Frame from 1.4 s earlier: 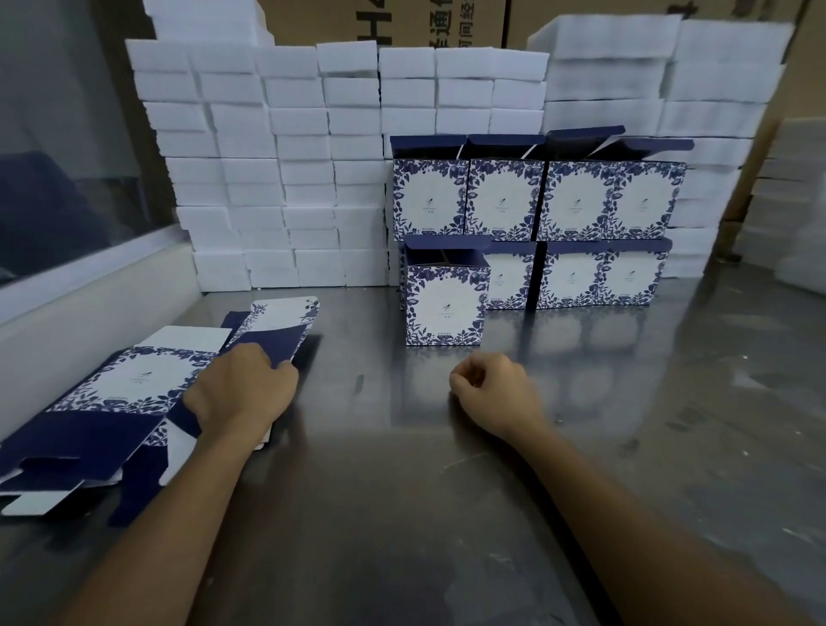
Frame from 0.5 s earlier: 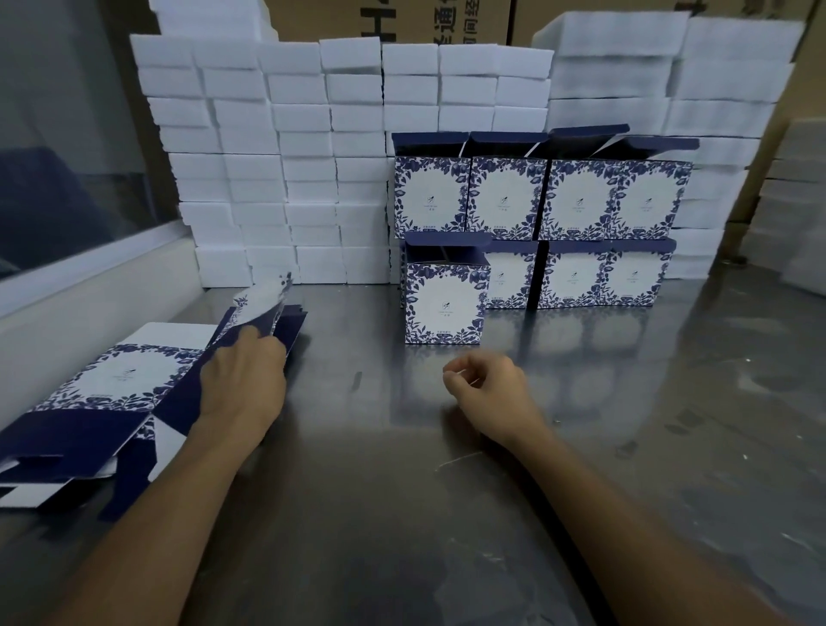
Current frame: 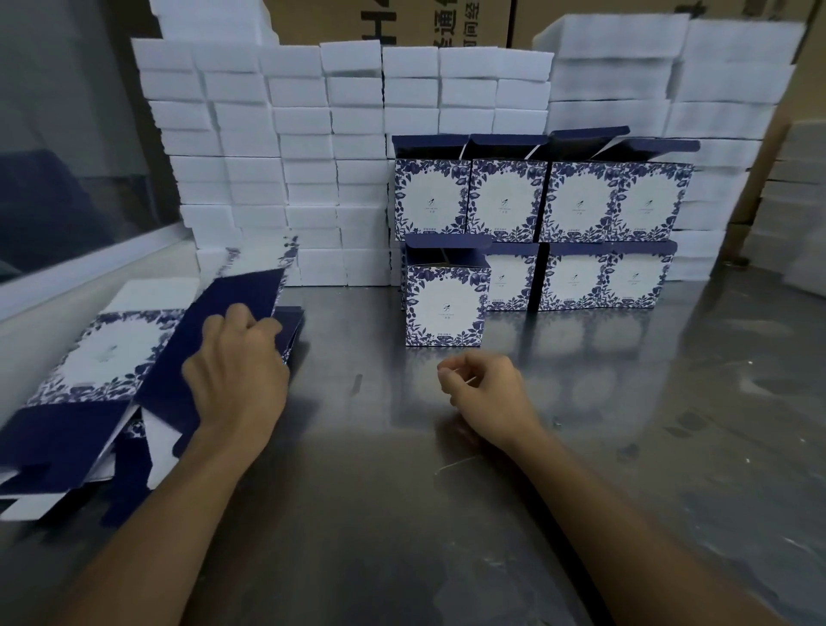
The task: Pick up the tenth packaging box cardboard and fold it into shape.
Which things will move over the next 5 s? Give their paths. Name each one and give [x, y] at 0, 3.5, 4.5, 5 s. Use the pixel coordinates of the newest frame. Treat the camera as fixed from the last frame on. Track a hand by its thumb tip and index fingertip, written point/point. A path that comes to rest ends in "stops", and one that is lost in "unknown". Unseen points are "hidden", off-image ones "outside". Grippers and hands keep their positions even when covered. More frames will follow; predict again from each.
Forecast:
navy and white floral cardboard box: [161, 361] [392, 293] [408, 293] [390, 291]
left hand: [251, 355]/[262, 330] [341, 316]/[365, 336] [315, 280]/[354, 303] [298, 275]/[342, 301]
right hand: [443, 371]/[438, 377] [408, 338]/[448, 257] [501, 273]/[502, 290] [486, 328]/[458, 280]

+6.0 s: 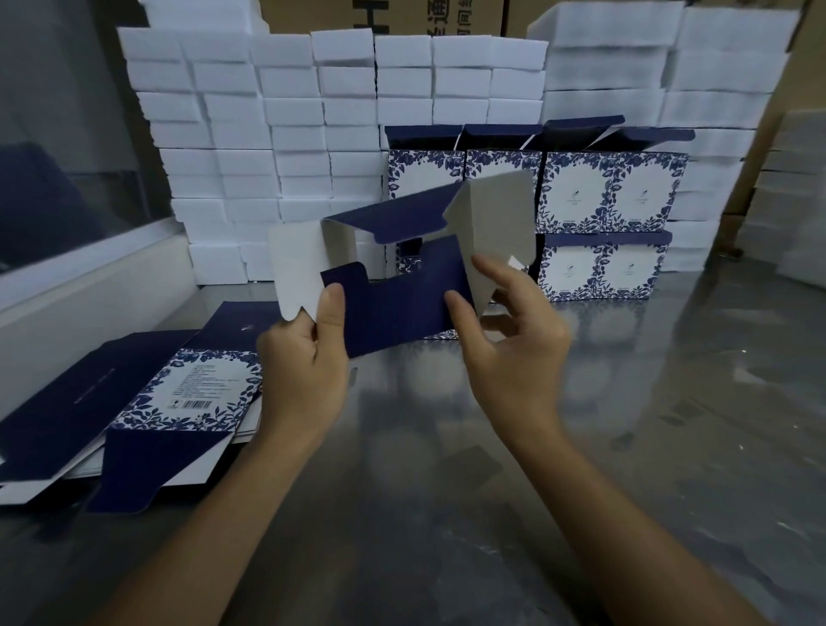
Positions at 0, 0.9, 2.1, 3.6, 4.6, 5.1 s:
left hand: [335, 285]/[330, 359] [351, 296]/[368, 329] [374, 325]/[364, 355] [359, 294]/[361, 265] [348, 300]/[352, 279] [333, 286]/[341, 273]
right hand: [459, 293]/[473, 265] [387, 336]/[388, 373] [448, 311]/[437, 358] [434, 303]/[452, 282] [463, 303]/[469, 280] [456, 312]/[462, 272]

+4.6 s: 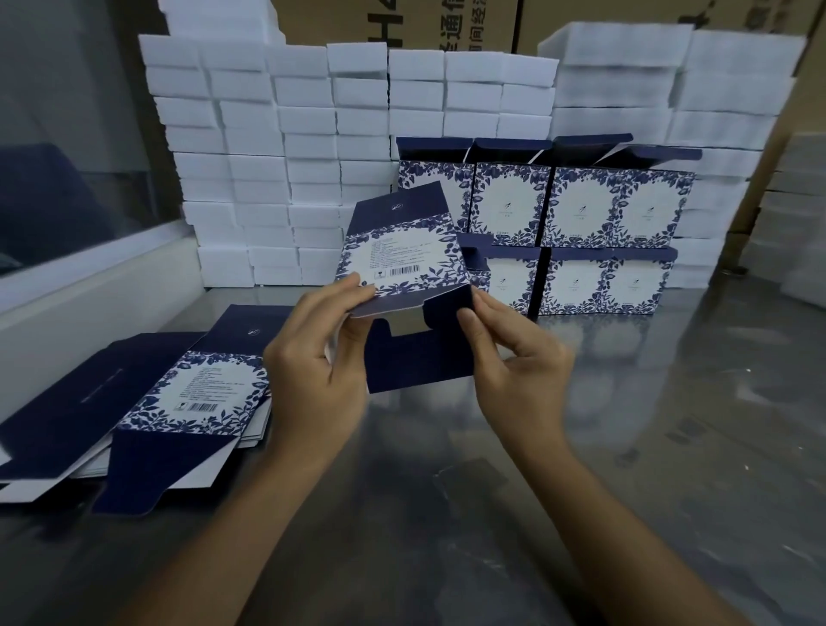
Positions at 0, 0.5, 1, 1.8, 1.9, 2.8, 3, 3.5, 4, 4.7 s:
navy and white floral cardboard box: [408, 290] [399, 281] [400, 284] [428, 315] [422, 319] [424, 323] [434, 314] [438, 311] [428, 311] [401, 311]
left hand: [359, 309]/[363, 288] [345, 294]/[353, 282] [342, 296]/[350, 282] [379, 314]/[357, 267] [382, 319]/[366, 303] [370, 316]/[356, 339] [387, 330]/[363, 357] [376, 326]/[355, 361] [367, 327]/[349, 367] [364, 310]/[337, 253]
right hand: [471, 315]/[478, 292] [465, 323]/[471, 284] [449, 316]/[480, 249] [499, 288]/[477, 278] [490, 293]/[468, 283] [492, 276]/[467, 283] [517, 271]/[484, 278] [533, 262]/[496, 260] [507, 288]/[487, 270] [444, 307]/[438, 291]

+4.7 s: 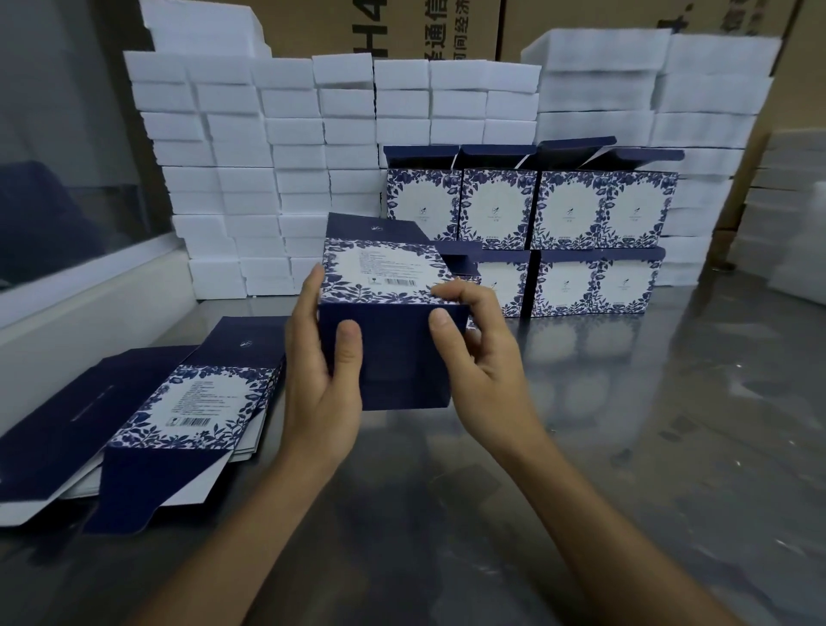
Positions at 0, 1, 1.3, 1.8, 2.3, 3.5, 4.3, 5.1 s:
navy and white floral cardboard box: [390, 320] [402, 325] [394, 329] [392, 333] [396, 325] [388, 296] [390, 310] [398, 309]
left hand: [353, 321]/[325, 264] [365, 327]/[356, 284] [341, 317]/[336, 278] [333, 316]/[331, 280] [380, 350]/[331, 279] [337, 308]/[291, 284] [403, 385]/[309, 277] [399, 386]/[328, 278]
right hand: [433, 315]/[426, 299] [428, 323]/[421, 311] [444, 314]/[437, 305] [452, 309]/[455, 288] [413, 356]/[454, 280] [455, 317]/[437, 323] [437, 319]/[434, 313] [420, 334]/[436, 387]

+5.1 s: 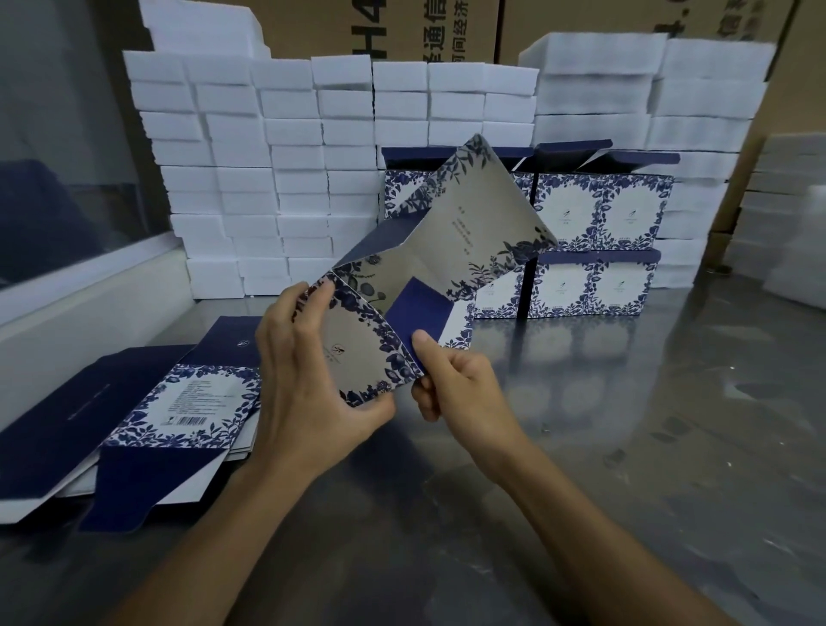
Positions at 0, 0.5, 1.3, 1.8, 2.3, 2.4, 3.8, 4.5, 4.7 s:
navy and white floral cardboard box: [394, 310] [409, 315] [420, 316] [415, 316] [401, 317] [404, 321] [390, 331] [385, 342] [396, 332]
left hand: [395, 386]/[324, 279] [407, 394]/[341, 281] [422, 401]/[342, 278] [343, 321]/[358, 314] [352, 335]/[340, 376] [346, 335]/[335, 382] [310, 311]/[311, 323] [311, 325]/[331, 316] [312, 310]/[333, 309]
right hand: [416, 335]/[431, 388] [452, 328]/[459, 380] [485, 320]/[468, 356] [458, 312]/[443, 333] [451, 319]/[455, 322] [458, 318]/[460, 318] [449, 317]/[439, 316] [465, 312]/[445, 338] [478, 300]/[429, 316]

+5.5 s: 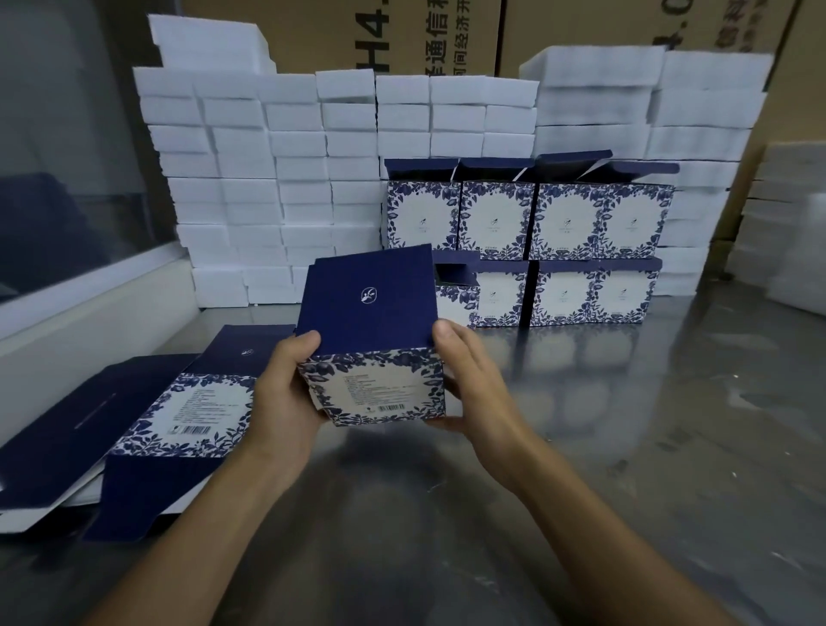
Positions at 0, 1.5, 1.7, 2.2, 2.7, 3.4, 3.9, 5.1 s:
navy and white floral cardboard box: [374, 338] [395, 305] [397, 309] [397, 315] [393, 309] [375, 353] [347, 345] [409, 376]
left hand: [318, 334]/[354, 323] [386, 370]/[404, 343] [385, 374]/[401, 346] [376, 373]/[393, 349] [344, 342]/[340, 340] [294, 309]/[336, 331] [330, 325]/[302, 324] [381, 359]/[381, 328]
right hand: [429, 325]/[417, 320] [423, 344]/[474, 301] [428, 345]/[457, 310] [477, 314]/[453, 333] [453, 343]/[480, 312] [394, 389]/[408, 319] [383, 393]/[392, 344] [433, 375]/[462, 299]

